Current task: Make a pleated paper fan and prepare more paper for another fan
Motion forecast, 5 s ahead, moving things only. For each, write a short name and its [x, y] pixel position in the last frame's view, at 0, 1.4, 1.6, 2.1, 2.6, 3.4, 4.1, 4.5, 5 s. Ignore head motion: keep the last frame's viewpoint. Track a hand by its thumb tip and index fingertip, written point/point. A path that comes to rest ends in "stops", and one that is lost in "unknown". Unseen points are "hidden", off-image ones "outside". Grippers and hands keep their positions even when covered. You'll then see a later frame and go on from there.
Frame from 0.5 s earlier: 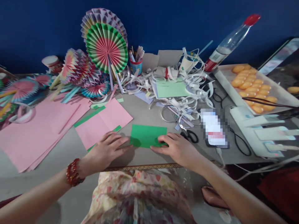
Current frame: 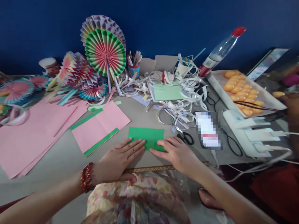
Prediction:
green paper sheet: [146, 139] [141, 144] [138, 137] [144, 143] [141, 142] [140, 141] [141, 141] stops
left hand: [139, 182]/[147, 149] [129, 147]/[138, 140] [128, 144]/[138, 138] [131, 152]/[135, 150] [129, 140]/[130, 142] stops
right hand: [166, 152]/[152, 151] [152, 160]/[145, 158] [154, 150]/[145, 151] [154, 154]/[151, 153] [155, 146]/[155, 149] [155, 145]/[156, 147] [157, 145]/[157, 147] [159, 146]/[159, 147] [160, 147]/[160, 150]

